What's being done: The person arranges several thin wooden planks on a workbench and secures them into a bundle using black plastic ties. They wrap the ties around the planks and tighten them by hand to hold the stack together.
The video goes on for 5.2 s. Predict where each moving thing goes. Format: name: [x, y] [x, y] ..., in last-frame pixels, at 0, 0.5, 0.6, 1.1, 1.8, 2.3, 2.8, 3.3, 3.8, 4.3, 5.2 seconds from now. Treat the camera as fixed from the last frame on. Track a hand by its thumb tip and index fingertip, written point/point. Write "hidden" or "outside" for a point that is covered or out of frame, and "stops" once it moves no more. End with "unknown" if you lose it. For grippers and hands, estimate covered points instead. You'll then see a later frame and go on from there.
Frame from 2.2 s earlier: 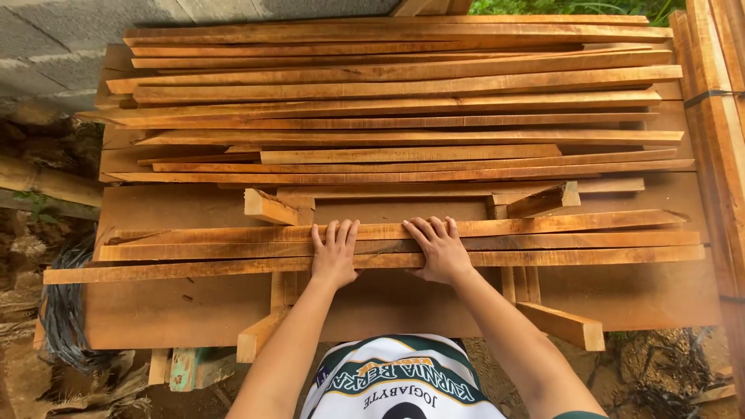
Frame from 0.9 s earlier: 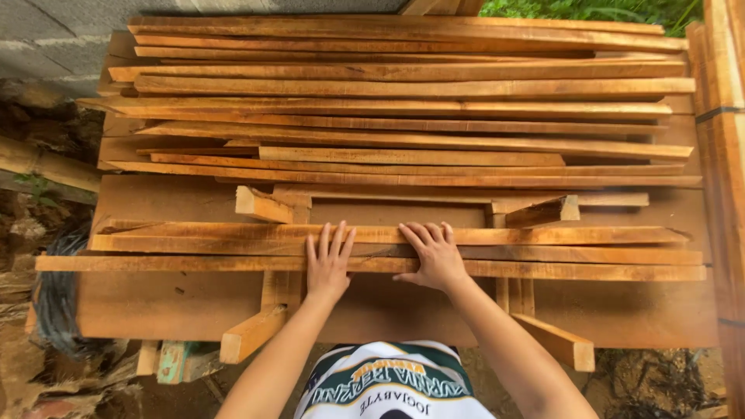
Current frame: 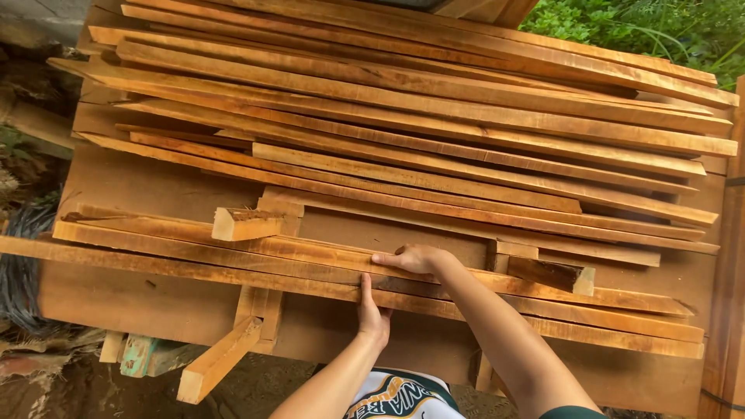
bundle of thin wooden planks: [368, 277] [370, 278] [370, 277] [370, 281] [370, 286] [301, 275] [298, 278] [288, 274] [298, 274] [314, 283] [382, 280]
left hand: [362, 277]/[375, 272] [361, 266]/[363, 278] [363, 266]/[364, 277] [357, 267]/[364, 280] [255, 342]/[265, 328] [153, 268]/[203, 251] [168, 264]/[202, 246] [172, 276]/[199, 266] [192, 264]/[213, 260] [216, 292]/[233, 289] [393, 301]/[407, 247]
right hand: [374, 260]/[397, 261] [371, 260]/[394, 265] [369, 261]/[393, 266] [372, 249]/[387, 243] [316, 294]/[318, 269] [173, 226]/[225, 230] [162, 212]/[223, 223] [126, 216]/[198, 225] [157, 213]/[208, 223] [239, 286]/[237, 282] [471, 291]/[454, 298]

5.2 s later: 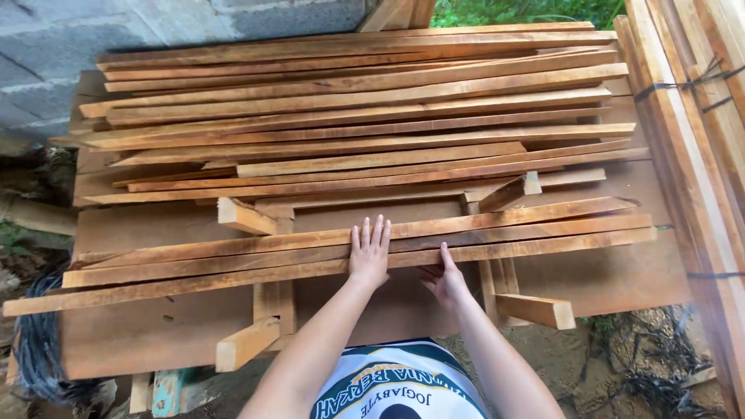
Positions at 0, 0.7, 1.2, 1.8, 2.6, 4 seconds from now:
bundle of thin wooden planks: [368, 248] [373, 253] [372, 249] [373, 254] [375, 246] [380, 258]
left hand: [386, 275]/[386, 223] [376, 277]/[392, 233] [377, 278]/[391, 232] [345, 261]/[356, 259] [343, 253]/[357, 252] [376, 283]/[365, 229]
right hand: [443, 238]/[436, 256] [417, 265]/[426, 259] [414, 280]/[407, 224] [370, 251]/[380, 237] [366, 244]/[377, 239] [416, 284]/[410, 227]

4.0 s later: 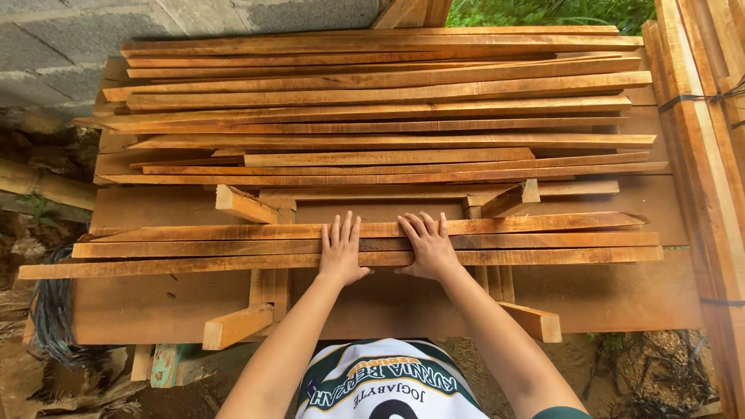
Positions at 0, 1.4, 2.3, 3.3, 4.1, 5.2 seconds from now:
bundle of thin wooden planks: [367, 244] [374, 236] [358, 232] [363, 236] [331, 237] [333, 241]
left hand: [365, 272]/[356, 218] [305, 235]/[307, 225] [259, 251]/[239, 225] [185, 266]/[177, 238] [135, 290]/[129, 274] [40, 326]/[42, 325]
right hand: [403, 274]/[400, 217] [332, 257]/[336, 220] [314, 250]/[322, 225] [224, 261]/[223, 227] [167, 246]/[183, 226] [66, 309]/[79, 304]

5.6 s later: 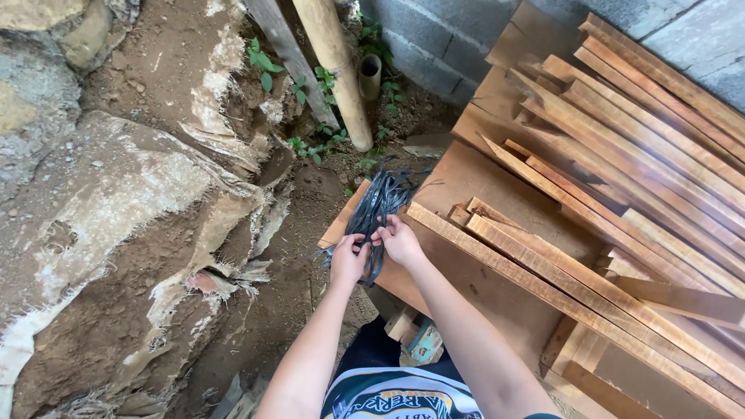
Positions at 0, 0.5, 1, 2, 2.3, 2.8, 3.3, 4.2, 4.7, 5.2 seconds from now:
black plastic tie: [382, 228] [456, 227] [601, 243] [589, 270] [603, 273] [580, 274] [591, 269] [583, 263] [594, 270] [609, 273]
left hand: [368, 246]/[364, 239] [371, 246]/[365, 239] [441, 268]/[439, 266] [524, 291]/[534, 285] [532, 291]/[545, 284] [527, 297]/[527, 300] [510, 326]/[520, 343] [542, 325]/[527, 308] [561, 333]/[569, 352] [583, 343]/[586, 358]
right hand: [381, 229]/[377, 220] [455, 235]/[447, 233] [595, 243]/[590, 237] [587, 248]/[572, 250] [602, 252]/[584, 263] [574, 259]/[583, 262] [584, 265]/[579, 265] [592, 263]/[585, 259] [592, 262]/[585, 259] [598, 261]/[593, 257]

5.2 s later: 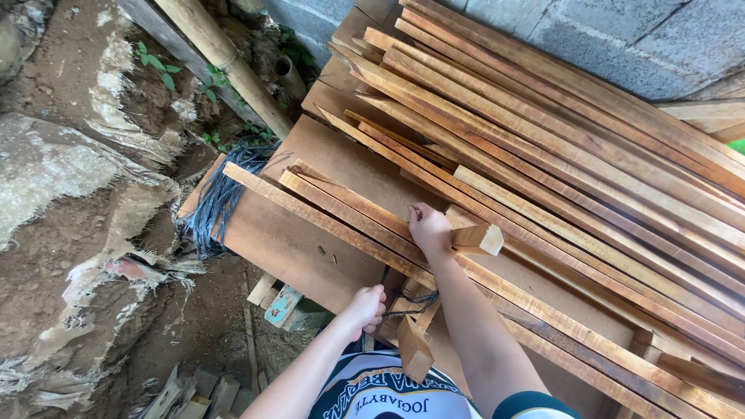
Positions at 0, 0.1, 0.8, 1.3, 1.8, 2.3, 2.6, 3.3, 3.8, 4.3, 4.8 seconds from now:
black plastic tie: [412, 219] [412, 219] [406, 221] [410, 221] [407, 223] [407, 227] [410, 242] [376, 233] [380, 236] [398, 235] [395, 234]
left hand: [381, 286]/[380, 299] [379, 286]/[378, 298] [359, 296]/[344, 297] [359, 257]/[356, 252] [374, 270]/[377, 283] [376, 273]/[380, 286] [390, 275]/[388, 290] [374, 250]/[371, 238] [397, 242]/[384, 265] [389, 251]/[380, 262] [408, 221]/[399, 215]
right hand: [411, 210]/[411, 208] [412, 210]/[411, 209] [410, 215]/[409, 219] [410, 212]/[411, 221] [410, 213]/[410, 221] [411, 209]/[416, 214] [408, 222]/[423, 223] [392, 207]/[368, 225] [397, 241]/[390, 234] [400, 226]/[397, 224] [396, 232]/[395, 232]

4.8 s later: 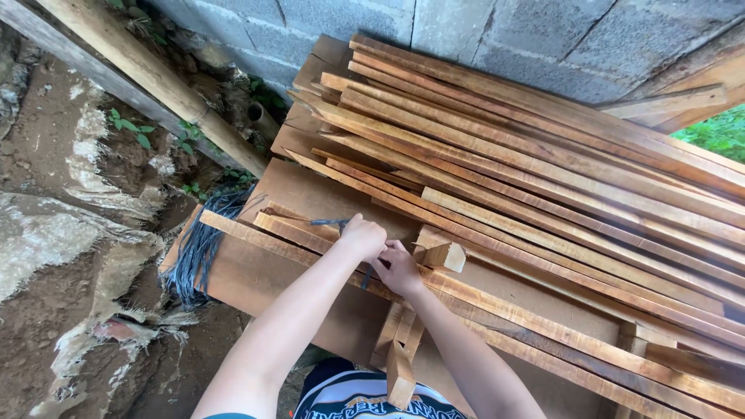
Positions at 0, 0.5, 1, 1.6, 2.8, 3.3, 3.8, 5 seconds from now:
black plastic tie: [372, 264] [374, 256] [377, 255] [379, 251] [375, 259] [376, 257] [380, 246] [384, 249]
left hand: [384, 250]/[375, 244] [366, 252]/[371, 233] [371, 254]/[369, 256] [376, 259]/[374, 261] [375, 262]/[372, 266] [375, 259]/[373, 260] [377, 250]/[365, 260] [378, 252]/[380, 274]
right hand: [372, 262]/[372, 262] [381, 247]/[382, 263] [381, 243]/[391, 258] [384, 235]/[384, 251] [388, 265]/[385, 269] [382, 259]/[379, 254] [389, 231]/[383, 240] [389, 236]/[388, 240]

